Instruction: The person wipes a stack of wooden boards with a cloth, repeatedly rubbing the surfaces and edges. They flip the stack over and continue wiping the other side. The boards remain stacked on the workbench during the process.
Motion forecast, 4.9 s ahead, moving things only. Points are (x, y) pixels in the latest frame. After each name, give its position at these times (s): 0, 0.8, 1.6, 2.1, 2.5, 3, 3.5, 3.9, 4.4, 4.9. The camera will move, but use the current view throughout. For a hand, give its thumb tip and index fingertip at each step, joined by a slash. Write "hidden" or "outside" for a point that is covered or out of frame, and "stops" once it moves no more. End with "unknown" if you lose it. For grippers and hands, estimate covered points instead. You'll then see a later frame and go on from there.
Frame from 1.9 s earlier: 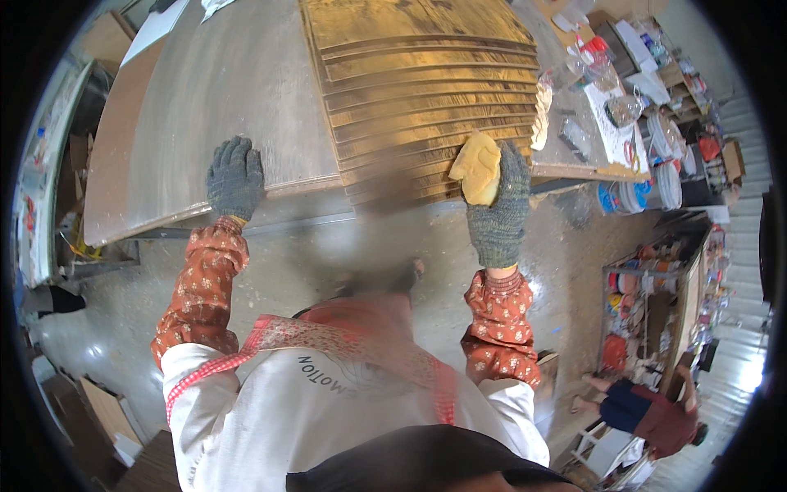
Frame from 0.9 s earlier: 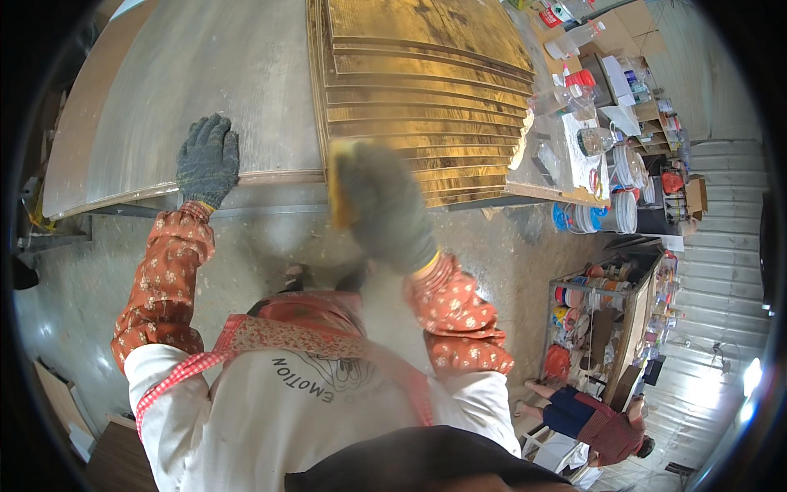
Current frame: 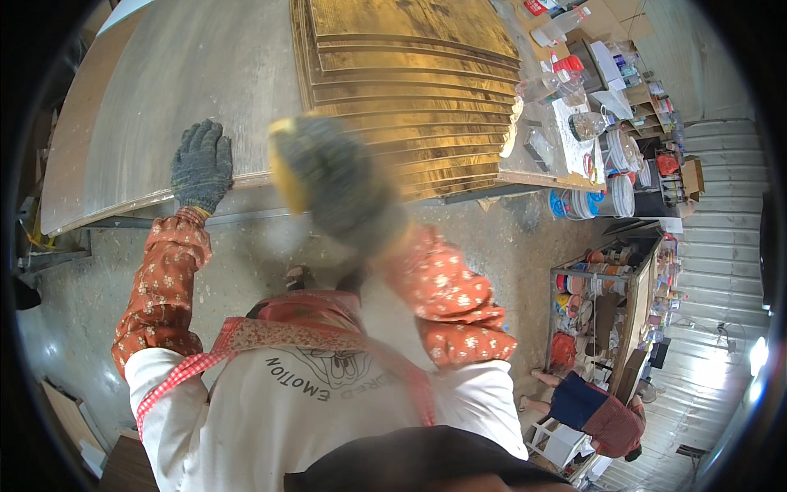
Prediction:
yellow wiping cloth: (284, 166) (252, 174) (358, 203) (388, 191) (522, 176) (318, 213) (520, 192) (454, 200) (504, 206) (398, 230)
right hand: (312, 175)/(298, 136) (280, 175)/(271, 138) (359, 228)/(380, 191) (393, 202)/(420, 173) (501, 167)/(530, 170) (330, 217)/(354, 194) (501, 190)/(530, 193) (455, 200)/(473, 188) (496, 198)/(513, 199) (405, 222)/(427, 200)

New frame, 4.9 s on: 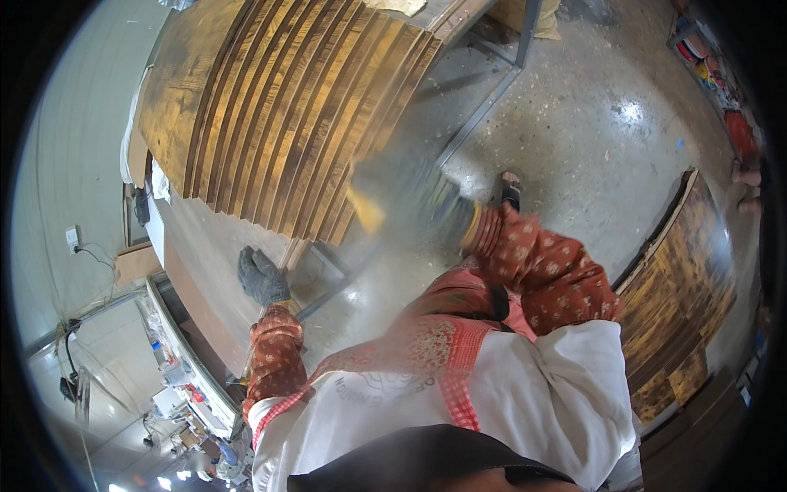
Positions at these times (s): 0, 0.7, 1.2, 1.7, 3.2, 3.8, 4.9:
yellow wiping cloth: (364, 205) (468, 32) (379, 248) (332, 282) (344, 175) (301, 197) (348, 122)
left hand: (257, 253)/(249, 250) (256, 255)/(249, 251) (258, 255)/(249, 251) (259, 253)/(250, 249) (269, 239)/(259, 234) stops
right hand: (371, 188)/(353, 159) (457, 45)/(457, 9) (383, 223)/(364, 209) (340, 264)/(321, 243) (345, 191)/(347, 151) (325, 204)/(276, 185) (366, 141)/(328, 112)

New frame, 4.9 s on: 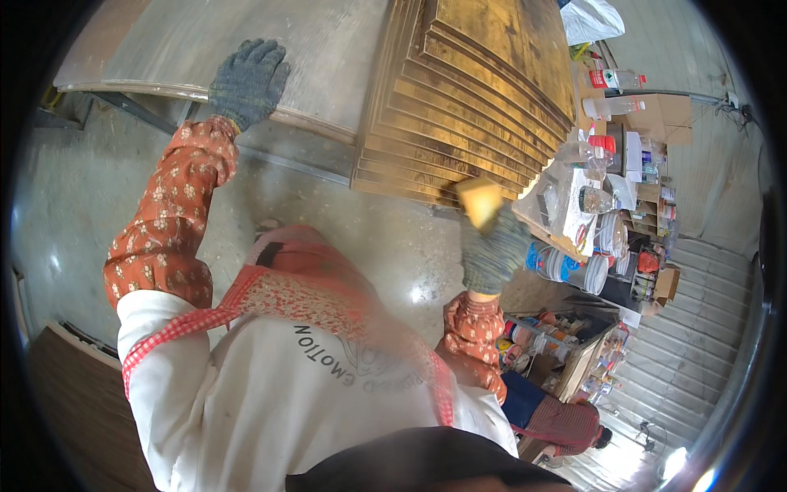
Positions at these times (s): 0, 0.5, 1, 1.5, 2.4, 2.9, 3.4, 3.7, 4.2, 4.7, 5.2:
yellow wiping cloth: (478, 199) (490, 204) (401, 183) (437, 193) (301, 207) (378, 202) (436, 212) (510, 234) (499, 232) (476, 207) (493, 233)
left hand: (280, 67)/(276, 47) (279, 67)/(275, 47) (275, 67)/(270, 48) (274, 66)/(269, 47) (268, 64)/(263, 45) (286, 63)/(271, 41) (298, 64)/(280, 41) (299, 66)/(283, 44) (291, 69)/(283, 47) (267, 93)/(279, 43) (263, 80)/(274, 38)
right hand: (460, 208)/(488, 187) (472, 200)/(499, 193) (376, 209)/(404, 178) (377, 206)/(405, 172) (322, 217)/(337, 194) (375, 220)/(404, 196) (446, 223)/(469, 211) (499, 236)/(520, 232) (488, 229)/(514, 232) (473, 217)/(497, 217) (473, 233)/(504, 229)

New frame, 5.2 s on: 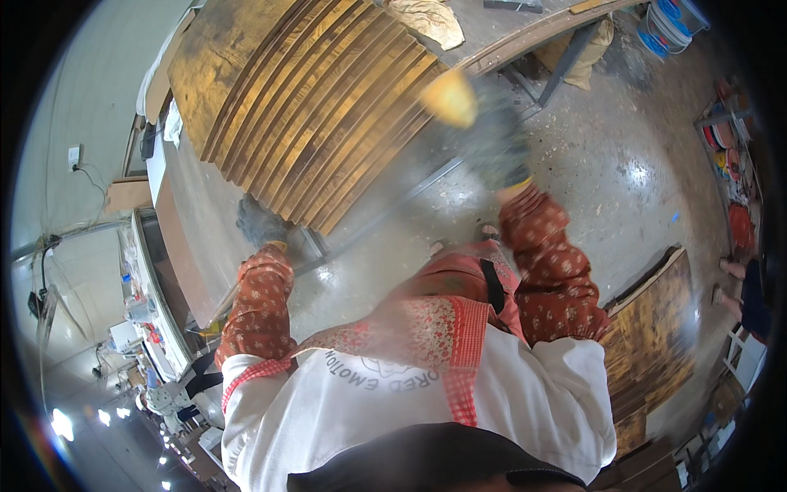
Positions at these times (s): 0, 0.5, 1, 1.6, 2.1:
yellow wiping cloth: (449, 98) (476, 73) (491, 67) (375, 103) (356, 133)
left hand: (271, 211)/(247, 196) (267, 207)/(247, 199) (260, 205)/(245, 198) (263, 201)/(250, 198) (264, 194)/(254, 196)
right hand: (432, 124)/(451, 81) (465, 100)/(466, 60) (482, 82)/(507, 48) (372, 125)/(377, 82) (363, 144)/(355, 125)

